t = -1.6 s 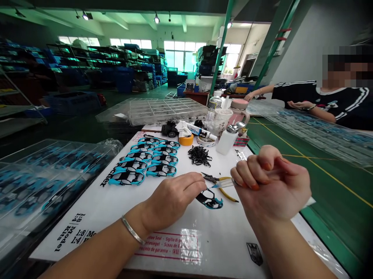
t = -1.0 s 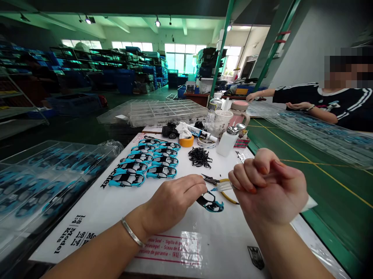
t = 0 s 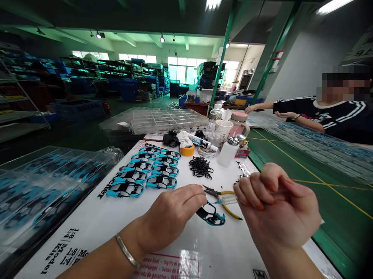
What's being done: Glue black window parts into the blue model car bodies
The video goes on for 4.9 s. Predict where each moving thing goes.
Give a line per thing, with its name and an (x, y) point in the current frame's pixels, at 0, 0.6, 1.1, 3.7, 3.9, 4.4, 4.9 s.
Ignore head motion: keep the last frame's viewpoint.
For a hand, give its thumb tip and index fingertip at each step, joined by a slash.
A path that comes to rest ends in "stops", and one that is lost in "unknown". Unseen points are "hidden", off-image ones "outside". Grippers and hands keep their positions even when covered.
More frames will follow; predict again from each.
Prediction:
blue model car body: (209, 214) (209, 213) (202, 202) (188, 173) (182, 172) (189, 204) (191, 172)
glue syringe with blue tip: (231, 199) (232, 199) (311, 181) hidden hidden hidden hidden
left hand: (194, 203)/(207, 202) (193, 202)/(206, 201) (187, 197)/(197, 188) (183, 190)/(184, 171) (171, 196)/(187, 167) (173, 233)/(197, 191) (186, 188)/(183, 173)
right hand: (281, 178)/(276, 193) (284, 179)/(277, 194) outside unknown

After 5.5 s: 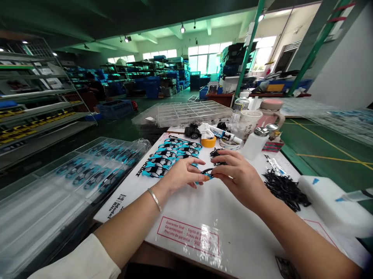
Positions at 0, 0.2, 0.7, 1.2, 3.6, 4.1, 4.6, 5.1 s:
blue model car body: (210, 172) (209, 173) (208, 173) (206, 173) hidden hidden (210, 161) (211, 163)

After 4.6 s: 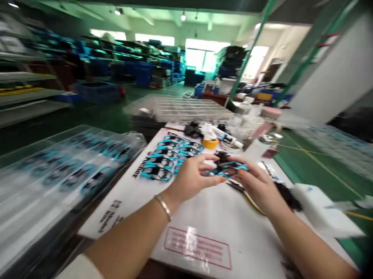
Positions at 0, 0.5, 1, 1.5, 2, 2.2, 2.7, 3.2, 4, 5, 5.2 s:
blue model car body: (225, 168) (227, 170) (227, 169) (218, 159) (220, 162) (219, 163) (226, 176) (230, 191) (238, 198) (235, 197) (235, 198)
small black window part: hidden hidden hidden hidden (232, 175) (232, 175) (243, 165) hidden hidden hidden hidden
left hand: (234, 181)/(224, 161) (227, 183)/(219, 160) (227, 180)/(216, 157) (219, 166)/(210, 151) (221, 169)/(210, 152) (221, 170)/(209, 151) (225, 185)/(220, 160) (218, 194)/(238, 176) (226, 194)/(251, 189) (222, 193)/(245, 186) (220, 194)/(244, 185)
right hand: (241, 171)/(232, 161) (231, 177)/(231, 162) (236, 178)/(231, 158) (241, 171)/(237, 168) (244, 175)/(237, 173) (244, 176)/(236, 173) (249, 168)/(242, 167) (240, 180)/(233, 181) (234, 188)/(230, 181) (232, 189)/(228, 189) (234, 191)/(229, 191)

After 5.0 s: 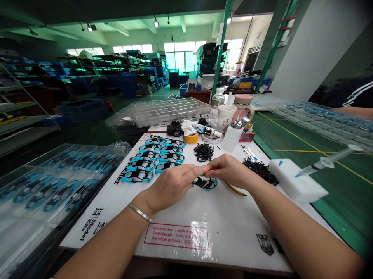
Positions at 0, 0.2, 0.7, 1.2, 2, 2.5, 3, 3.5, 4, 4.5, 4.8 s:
blue model car body: (203, 181) (203, 182) (202, 181) (202, 180) (202, 186) (201, 185) (207, 190) (214, 188) (203, 181) stops
left hand: (193, 180)/(209, 169) (193, 182)/(208, 168) (193, 184)/(206, 166) (193, 183)/(207, 166) (193, 187)/(206, 166) (192, 186)/(208, 170) (196, 186)/(216, 180) (197, 185)/(213, 179) (193, 181)/(209, 169) stops
right hand: (204, 175)/(203, 176) (204, 176)/(203, 178) (200, 175)/(204, 180) (201, 173)/(203, 179) (208, 180)/(208, 186) (204, 180)/(208, 185) (209, 186)/(210, 185) (212, 184)/(211, 182) (206, 177)/(209, 180) (206, 177)/(204, 179) (204, 176)/(204, 179)

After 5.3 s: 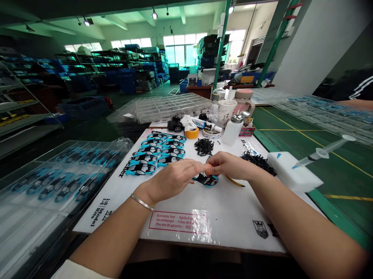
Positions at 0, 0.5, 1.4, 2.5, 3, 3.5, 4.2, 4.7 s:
left hand: (193, 178)/(212, 169) (193, 178)/(209, 164) (194, 177)/(212, 166) (197, 178)/(214, 172) (194, 174)/(210, 168) (193, 174)/(210, 169) (172, 183)/(184, 186) unknown
right hand: (206, 174)/(210, 177) (205, 173)/(207, 172) (207, 176)/(211, 174) (209, 176)/(207, 178) (211, 171)/(209, 174) (210, 159)/(214, 164) (203, 180)/(193, 168) (201, 178)/(193, 169)

